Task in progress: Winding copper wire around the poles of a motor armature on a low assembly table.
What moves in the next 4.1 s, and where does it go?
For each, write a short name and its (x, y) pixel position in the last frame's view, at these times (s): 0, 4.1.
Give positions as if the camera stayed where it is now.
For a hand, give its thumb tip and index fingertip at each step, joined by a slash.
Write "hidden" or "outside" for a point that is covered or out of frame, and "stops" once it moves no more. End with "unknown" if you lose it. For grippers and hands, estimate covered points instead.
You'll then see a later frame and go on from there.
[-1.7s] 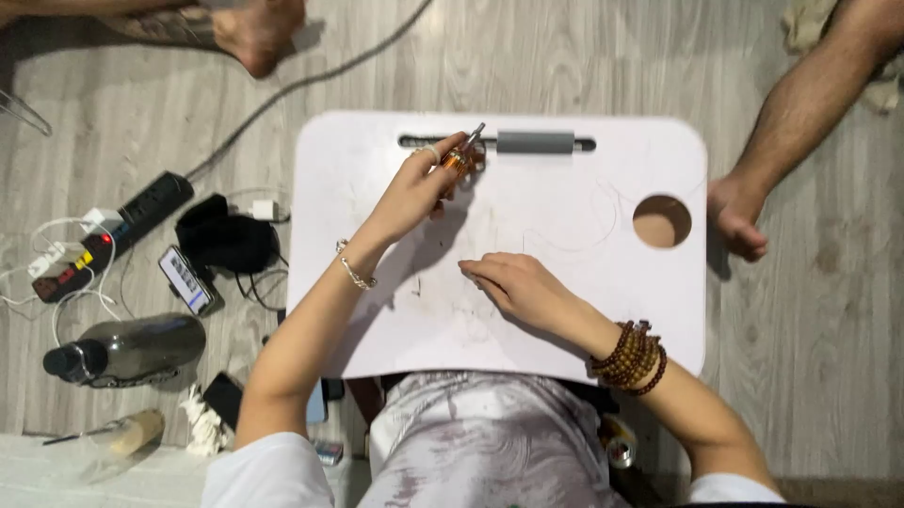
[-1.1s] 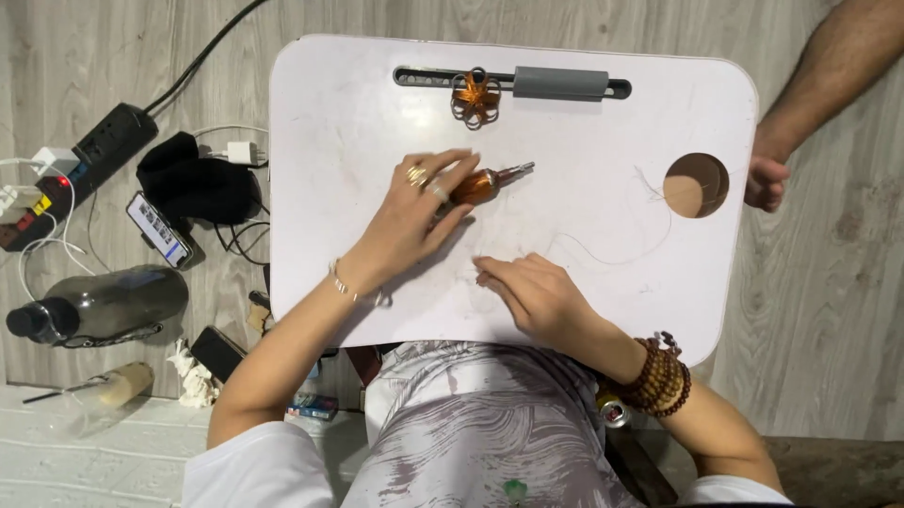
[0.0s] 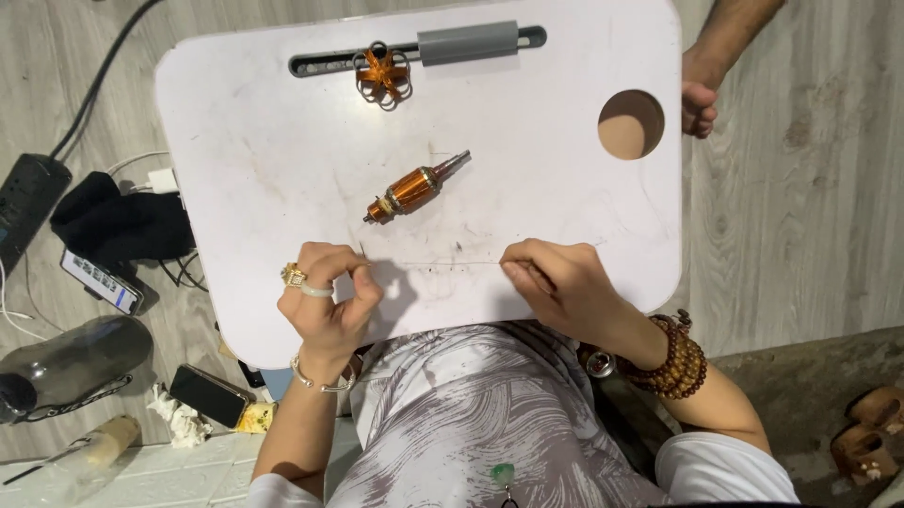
thin strand of copper wire: (473, 264) (620, 239)
right hand: (510, 262)/(499, 264) (509, 242)/(503, 244)

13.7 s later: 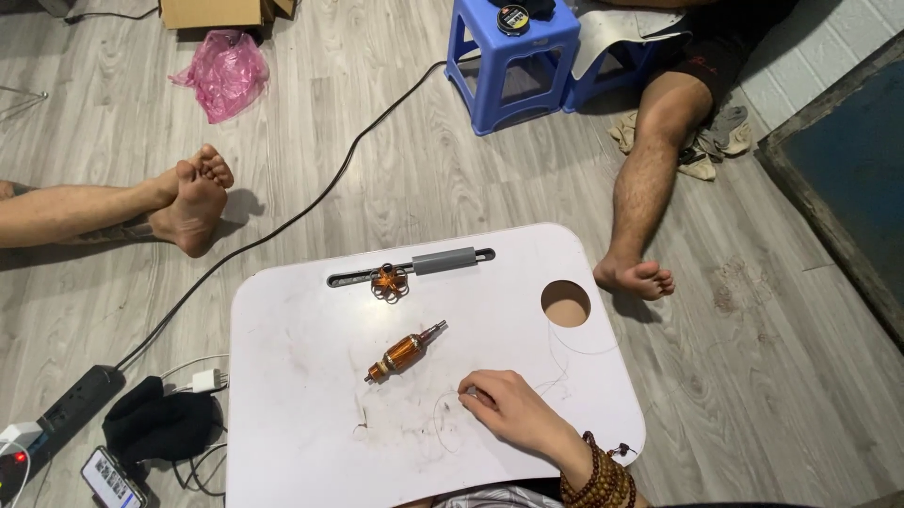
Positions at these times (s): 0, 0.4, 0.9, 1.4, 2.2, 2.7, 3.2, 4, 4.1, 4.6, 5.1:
thin strand of copper wire: (544, 388) (543, 379) (543, 379) (543, 379) (479, 321) (435, 364) (434, 363) (474, 311) (460, 310) (448, 321) (497, 278)
right hand: (464, 400)/(465, 400) outside/(428, 488) (421, 495)/(377, 481) (573, 244)/(546, 231) (510, 317)/(504, 317) (470, 353)/(459, 352) (470, 346)/(462, 352) (500, 286)/(494, 290) (486, 288)/(481, 292) (467, 306)/(463, 312) (542, 261)/(540, 260)

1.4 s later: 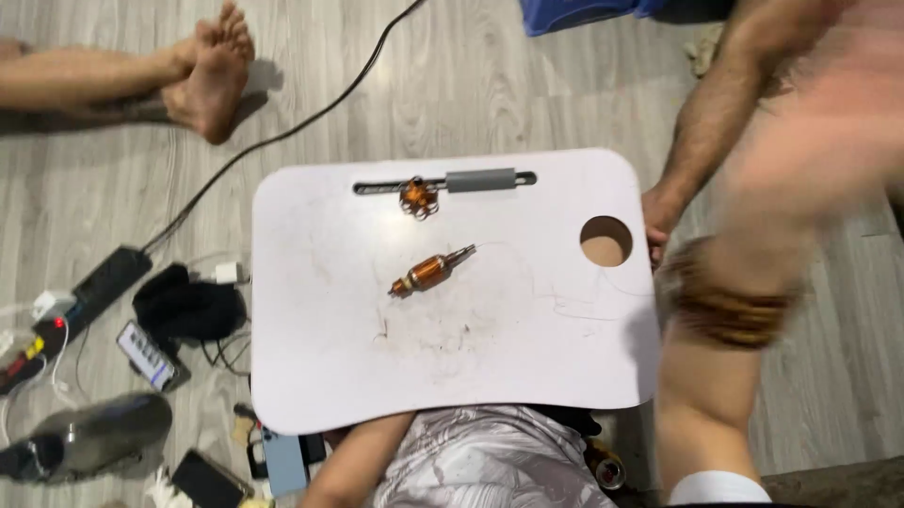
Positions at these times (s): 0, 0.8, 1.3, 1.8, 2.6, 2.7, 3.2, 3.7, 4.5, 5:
thin strand of copper wire: (565, 303) (541, 258) (495, 300) (499, 303) (565, 241) (553, 240) (539, 262) (612, 211) (609, 200) (580, 221)
left hand: (499, 481)/(490, 477) (502, 458)/(490, 458) (489, 349)/(487, 309) (429, 287)/(432, 282) (254, 231)/(256, 239) (396, 255)/(390, 241) (504, 241)/(508, 242) (429, 178)/(420, 184) (386, 194)/(397, 191) (487, 226)/(480, 230)
right hand: (668, 181)/(630, 163) (562, 255)/(556, 254) (525, 291)/(514, 288) (526, 283)/(516, 288) (577, 221)/(569, 225) (563, 221)/(556, 226) (544, 241)/(538, 248) (634, 197)/(632, 196) (616, 195)/(624, 189) (583, 214)/(585, 209)

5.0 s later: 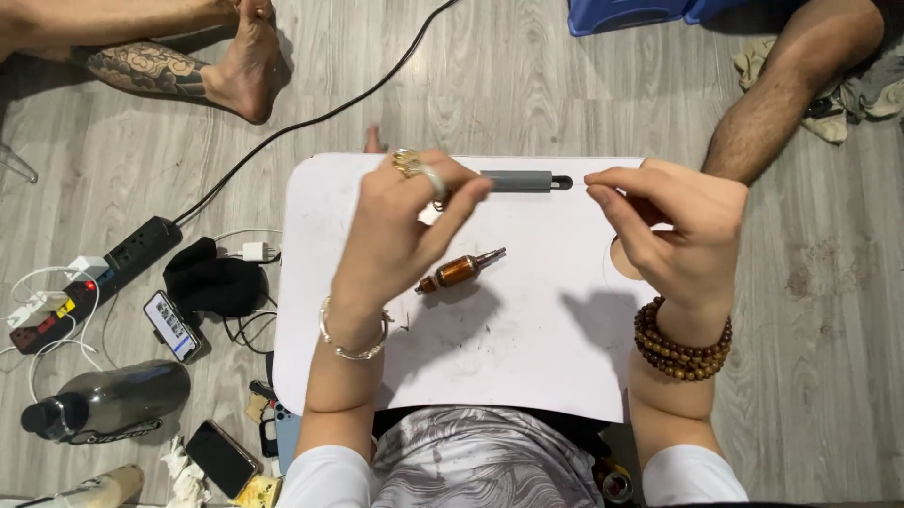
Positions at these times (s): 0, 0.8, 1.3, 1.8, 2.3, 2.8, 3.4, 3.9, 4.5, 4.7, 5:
thin strand of copper wire: (579, 182) hidden hidden hidden hidden hidden (550, 106) (631, 87) (611, 115) (572, 150) (498, 219)
left hand: (492, 189)/(485, 194) (410, 158)/(403, 173) (403, 158)/(400, 167) (401, 158)/(397, 169) (399, 158)/(395, 170) (396, 160)/(396, 158) (369, 109)/(376, 120) (406, 136)/(400, 142) (378, 137)/(376, 145) (452, 184)/(448, 186) (495, 216)/(494, 216)
right hand: (590, 187)/(592, 180) (529, 157)/(538, 166) (531, 159)/(534, 165) (530, 160)/(533, 165) (527, 159)/(528, 165) (525, 153)/(525, 154) (583, 101)/(572, 104) (684, 78)/(676, 84) (744, 107)/(742, 97) (654, 153)/(665, 94) (504, 235)/(488, 211)

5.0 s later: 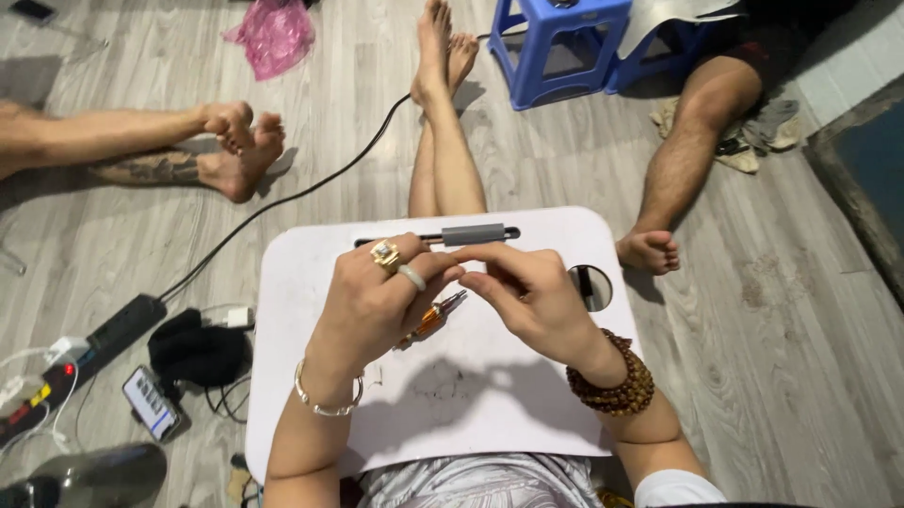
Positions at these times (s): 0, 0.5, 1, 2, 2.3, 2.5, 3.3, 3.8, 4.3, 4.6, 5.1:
thin strand of copper wire: (458, 265) (465, 274) (475, 282) (464, 292) (520, 244) (492, 266) (507, 268) (492, 285) (483, 286) (510, 251) (503, 257)
left hand: (454, 263)/(454, 263) (421, 274)/(425, 270) (458, 286)/(457, 283) (418, 266)/(422, 270) (378, 263)/(373, 262) (466, 292)/(450, 264) (421, 278)/(404, 261) (483, 290)/(486, 283) (426, 280)/(429, 278) (377, 249)/(389, 239) (389, 258)/(375, 231)
right hand: (465, 279)/(448, 260) (491, 270)/(483, 281) (496, 277)/(484, 266) (487, 279)/(481, 288) (539, 248)/(540, 244) (519, 271)/(520, 262) (533, 267)/(534, 260) (499, 293)/(494, 287) (510, 277)/(502, 288) (539, 249)/(530, 256) (523, 259)/(524, 253)

